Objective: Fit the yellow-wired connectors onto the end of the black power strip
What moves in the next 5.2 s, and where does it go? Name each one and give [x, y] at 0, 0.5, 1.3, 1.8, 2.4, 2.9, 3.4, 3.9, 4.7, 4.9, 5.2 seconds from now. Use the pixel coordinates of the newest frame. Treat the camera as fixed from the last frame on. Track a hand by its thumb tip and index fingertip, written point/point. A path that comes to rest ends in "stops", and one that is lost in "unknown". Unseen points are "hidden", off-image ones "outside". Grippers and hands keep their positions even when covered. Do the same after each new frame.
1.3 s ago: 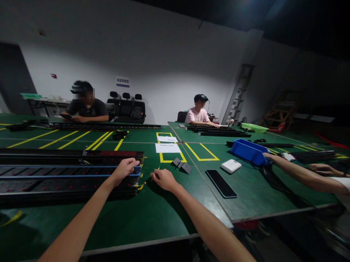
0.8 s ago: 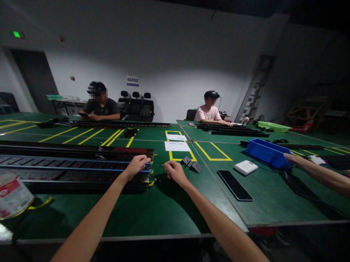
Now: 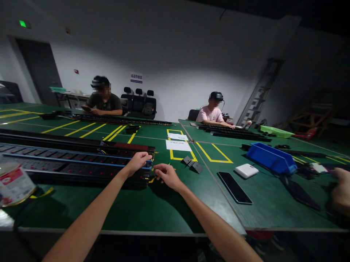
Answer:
right hand: [155, 171]/[152, 169] [153, 172]/[153, 171] [154, 168]/[150, 172] [153, 168]/[151, 177] stops

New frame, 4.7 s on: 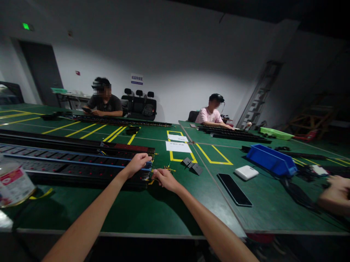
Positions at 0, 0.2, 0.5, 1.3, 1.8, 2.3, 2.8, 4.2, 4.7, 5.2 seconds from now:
gray square end plate: [187, 162] [187, 162] [187, 162] [187, 162] [187, 162] [187, 162] [187, 162] [177, 167] hidden hidden
right hand: [153, 170]/[152, 179] [153, 170]/[152, 179] [153, 170]/[152, 179] [153, 170]/[152, 179] [153, 170]/[152, 177] [187, 154]/[183, 156] [202, 157]/[199, 158] [180, 164]/[175, 163] [185, 163]/[182, 162] [183, 164]/[181, 163]

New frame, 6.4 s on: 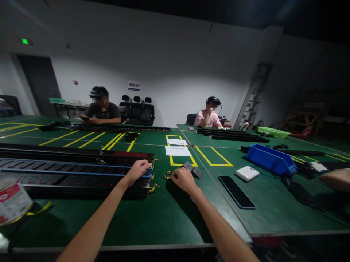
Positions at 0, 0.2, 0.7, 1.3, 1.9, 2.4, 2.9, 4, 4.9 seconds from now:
yellow-wired connector: [168, 177] [167, 177] [165, 175] [165, 174] [164, 173] [162, 172] [170, 171] [168, 174] hidden
left hand: [153, 163]/[145, 169] [154, 163]/[145, 170] [155, 166]/[149, 171] [161, 174]/[162, 175] [160, 171]/[159, 171] [159, 170]/[158, 171] [158, 169]/[157, 167] [150, 160]/[150, 163] [151, 160]/[149, 164]
right hand: [174, 176]/[174, 179] [173, 174]/[174, 178] [167, 170]/[168, 175] [169, 169]/[168, 167] [173, 161]/[170, 165] [163, 174]/[164, 178] [174, 165]/[176, 171] [170, 171]/[168, 169] [170, 172]/[168, 165]

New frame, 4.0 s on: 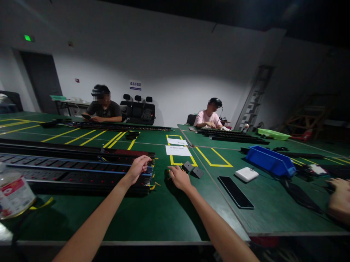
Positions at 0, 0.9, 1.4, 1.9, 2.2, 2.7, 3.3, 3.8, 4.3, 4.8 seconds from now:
yellow-wired connector: [168, 173] hidden hidden [172, 165] [173, 165] [171, 169] [171, 167] [171, 164] [171, 168] [168, 176]
right hand: [170, 170]/[168, 168] [170, 171]/[168, 164] [166, 172]/[166, 174] [173, 168]/[172, 160] [172, 166]/[174, 159] [172, 164]/[173, 165] [170, 164]/[174, 169] [169, 166]/[168, 165] [167, 168]/[171, 171] [165, 171]/[166, 173]

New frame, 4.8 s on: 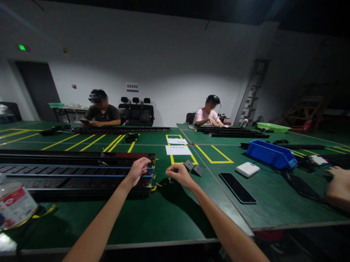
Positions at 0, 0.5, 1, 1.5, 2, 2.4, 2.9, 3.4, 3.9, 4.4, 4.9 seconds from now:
yellow-wired connector: [170, 176] [168, 170] [170, 171] [169, 168] [168, 179] [167, 172] [165, 176] [166, 173] [161, 174] [163, 177] [160, 162]
left hand: [151, 160]/[150, 163] [151, 160]/[150, 163] [151, 160]/[150, 163] [151, 161]/[150, 164] [151, 160]/[150, 163] [151, 161]/[150, 164] [151, 161]/[150, 164] [152, 161]/[152, 165] [160, 170]/[162, 170] [164, 177]/[163, 179] [161, 171]/[158, 172]
right hand: [166, 172]/[167, 173] [167, 171]/[166, 172] [167, 172]/[173, 173] [168, 170]/[168, 172] [165, 174]/[170, 175] [166, 174]/[166, 173] [166, 172]/[174, 174] [167, 169]/[173, 173] [167, 169]/[169, 172] [165, 170]/[166, 172] [167, 166]/[166, 165]

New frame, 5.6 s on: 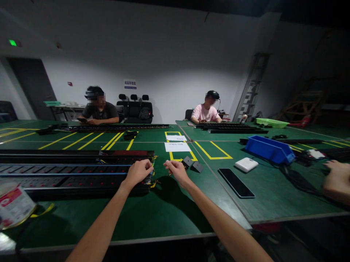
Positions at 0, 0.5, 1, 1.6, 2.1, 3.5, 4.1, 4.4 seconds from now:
yellow-wired connector: [154, 160] [155, 170] stops
left hand: [152, 168]/[150, 169] [154, 166]/[155, 169] [154, 166]/[154, 169] [149, 164]/[143, 170] stops
right hand: [166, 161]/[163, 166] [166, 161]/[163, 168] [169, 160]/[166, 166] [176, 161]/[175, 164] stops

